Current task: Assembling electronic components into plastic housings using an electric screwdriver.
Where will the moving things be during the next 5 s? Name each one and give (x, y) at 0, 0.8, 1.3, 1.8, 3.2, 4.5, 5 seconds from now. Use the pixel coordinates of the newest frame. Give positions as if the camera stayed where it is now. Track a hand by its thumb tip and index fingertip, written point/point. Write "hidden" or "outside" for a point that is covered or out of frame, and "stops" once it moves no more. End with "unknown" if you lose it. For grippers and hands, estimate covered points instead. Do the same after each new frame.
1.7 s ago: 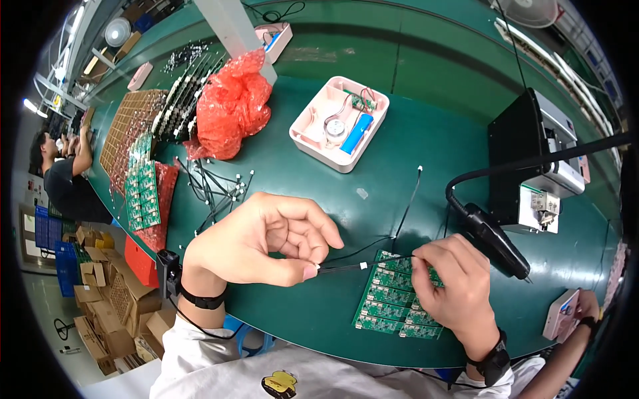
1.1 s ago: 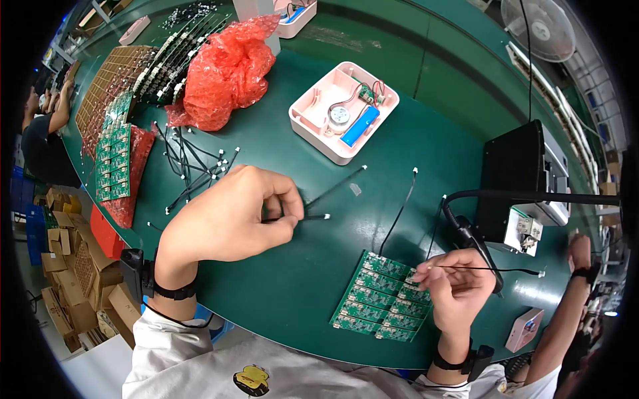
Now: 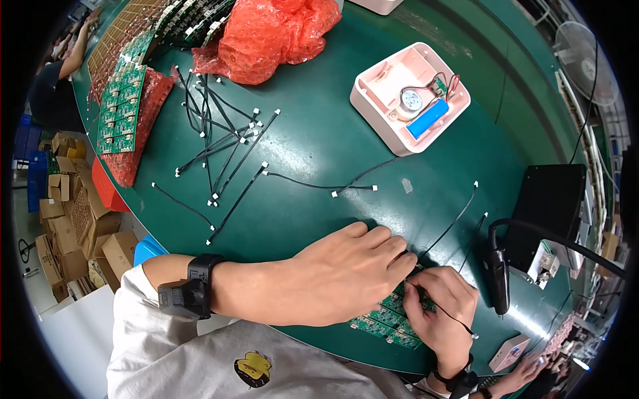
pink plastic housing with battery and motor: (377, 5) (377, 5) (377, 5) (377, 5) (462, 48) (442, 84) (442, 84)
black cable with white plugs: (446, 313) (440, 233) (446, 226) stops
black cable with white plugs: (365, 173) (365, 173) (383, 177) (393, 284) (476, 308) (466, 302) (468, 272)
black cable with white plugs: (319, 187) (319, 187) (351, 186) (331, 265) (353, 236) hidden hidden
left hand: (370, 303)/(401, 260) (368, 299)/(397, 262) (337, 196)/(326, 184) (356, 284)/(359, 270) (482, 54)/(435, 5) (380, 298)/(395, 263) (381, 301)/(396, 264)
right hand: (411, 287)/(416, 282) (406, 283)/(417, 281) (415, 272)/(430, 267) (404, 287)/(407, 276) (454, 311)/(461, 311) (441, 289)/(447, 287) (443, 287)/(449, 286)

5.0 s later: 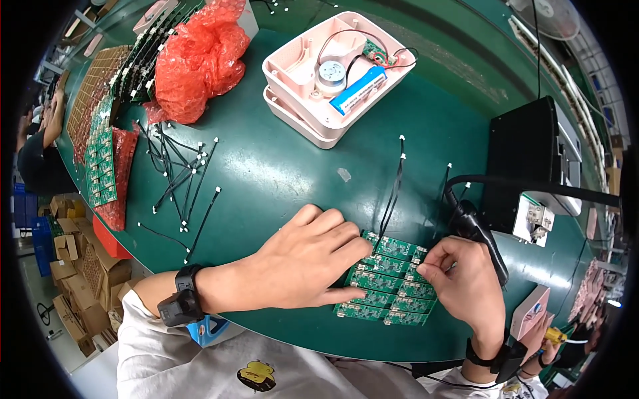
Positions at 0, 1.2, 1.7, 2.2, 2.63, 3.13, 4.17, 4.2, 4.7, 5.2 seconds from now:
black cable with white plugs: (443, 249) (443, 228) (443, 228) (443, 228) (443, 228) (443, 228) (443, 228) (443, 228) (443, 228) hidden
black cable with white plugs: hidden hidden hidden (351, 277) (365, 261) (360, 297) (447, 301) (447, 301) (427, 256) (421, 232)
left hand: (356, 295)/(359, 256) (327, 265)/(332, 258) (326, 252)/(326, 247) (325, 272)/(325, 266) (328, 274)/(331, 269) (324, 278)/(326, 275) (358, 310)/(380, 262) (358, 310)/(381, 262) (359, 310)/(379, 264) (395, 282)/(438, 208)
right hand: (423, 270)/(430, 267) (423, 275)/(431, 267) (414, 281)/(425, 272) (344, 290)/(346, 276) (346, 285)/(349, 271) (342, 292)/(346, 285) (417, 288)/(419, 284) (417, 289)/(419, 285) (412, 286)/(421, 282) (400, 279)/(419, 270)

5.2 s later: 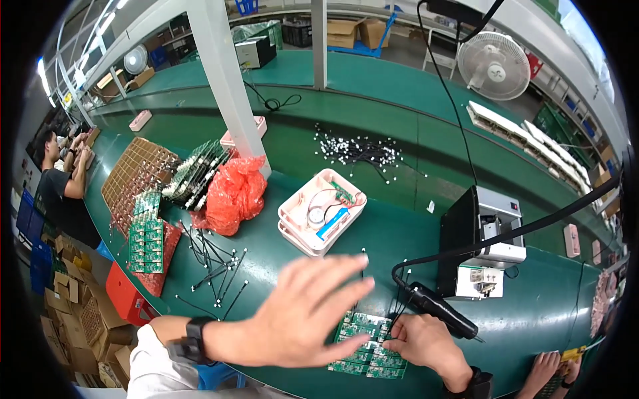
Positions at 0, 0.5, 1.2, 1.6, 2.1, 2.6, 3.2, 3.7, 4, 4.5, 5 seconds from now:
bundle of black cables with white plugs: (359, 151) (372, 156) (390, 148) (378, 97) (206, 182) (229, 256) (232, 265) stops
black cable with white plugs: (410, 167) (410, 167) (410, 167) (410, 167) (410, 167) (410, 167) (381, 152) (336, 133) (294, 118) (397, 374) (404, 375)
left hand: (361, 331)/(372, 283) (367, 163)/(372, 132) (374, 153)/(369, 146) (371, 106)/(362, 99) (208, 208)/(205, 204) (229, 271)/(220, 257) (403, 167)/(400, 152) (417, 157)/(413, 151) (270, 131)/(264, 137) (355, 356)/(358, 353) (357, 373)/(363, 367)
right hand: (384, 346)/(400, 338) (375, 359)/(387, 344) (375, 358)/(385, 345) (379, 359)/(388, 346) (388, 353)/(394, 338) (387, 357)/(392, 341) (381, 359)/(389, 346) (376, 360)/(386, 349) (374, 365)/(388, 350) (376, 373)/(377, 368) (370, 375)/(372, 370)

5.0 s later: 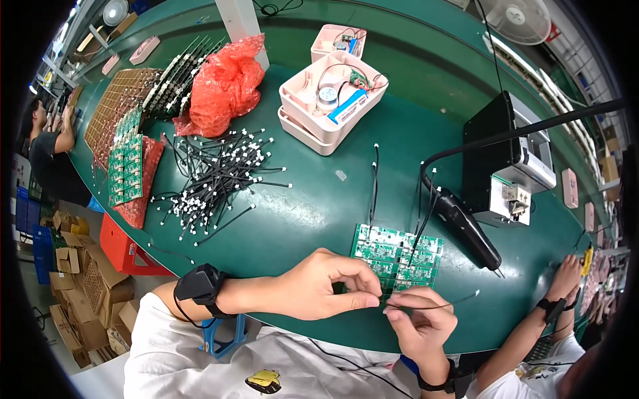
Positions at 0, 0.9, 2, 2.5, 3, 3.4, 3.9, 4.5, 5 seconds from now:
pink plastic housing with battery and motor: (338, 44) (338, 44) (338, 44) (412, 81) (426, 119) stops
black cable with white plugs: (434, 306) (426, 314) (413, 245) (415, 246) (415, 246) (415, 246) hidden hidden hidden
black cable with white plugs: hidden hidden hidden hidden hidden hidden (280, 188) (373, 295) (400, 252)
left hand: (373, 304)/(379, 296) (365, 306)/(381, 255) (400, 71)/(373, 23) (421, 98)/(385, 50) (358, 126)/(354, 93) (266, 181)/(267, 171) (283, 187)/(279, 182) (337, 292)/(341, 278) (351, 291)/(360, 247)
right hand: (387, 307)/(390, 299) (415, 291)/(416, 288) (392, 288)/(406, 284) (384, 282)/(397, 277) (396, 284)/(410, 279) (401, 282)/(410, 275) (405, 282)/(416, 269) (385, 278)/(389, 274) (373, 264)/(374, 260)

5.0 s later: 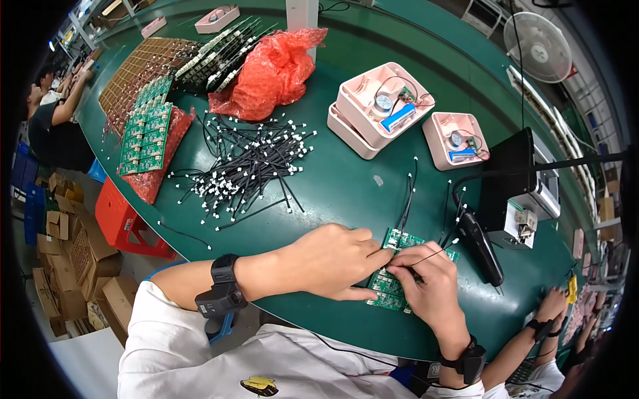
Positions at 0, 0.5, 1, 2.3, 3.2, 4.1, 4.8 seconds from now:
black cable with white plugs: (424, 258) (428, 257) (431, 266) (409, 220) stops
black cable with white plugs: hidden hidden hidden hidden (426, 291) (409, 241) (399, 237)
left hand: (371, 292)/(384, 250) (373, 300)/(384, 258) (369, 298)/(382, 260) (384, 296)/(412, 275) (373, 303)/(386, 260) (321, 223)/(341, 196) (350, 241)/(370, 230)
right hand: (394, 268)/(397, 264) (399, 279)/(400, 270) (400, 281)/(401, 272) (394, 306)/(395, 297) (391, 298)/(392, 286) (394, 287)/(411, 280) (388, 284)/(404, 261)

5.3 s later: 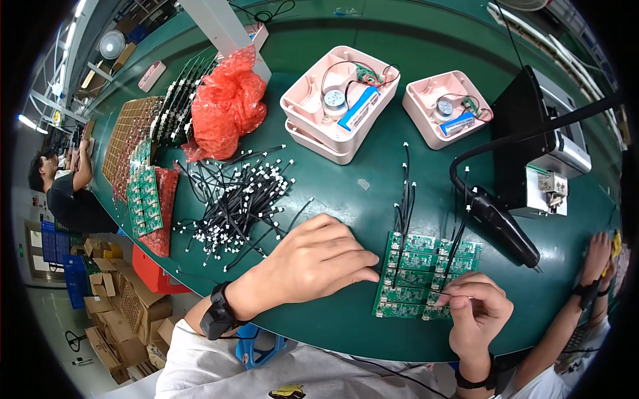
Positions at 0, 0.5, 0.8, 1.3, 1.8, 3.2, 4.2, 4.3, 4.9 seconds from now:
black cable with white plugs: (424, 289) (436, 291) (428, 324) (466, 328) (453, 336) (444, 256) stops
black cable with white plugs: hidden hidden hidden hidden hidden (371, 315) (431, 334) (431, 330) (440, 301)
left hand: (369, 277)/(370, 258) (372, 290)/(379, 272) (371, 307)/(384, 294) (368, 308)/(383, 296) unknown
right hand: (446, 297)/(446, 290) (436, 320)/(442, 289) (384, 321)/(392, 309) (444, 319)/(444, 315) (443, 322)/(442, 314) (369, 346)/(366, 345) (392, 311)/(397, 308) (392, 312)/(397, 309) (413, 317)/(411, 311)

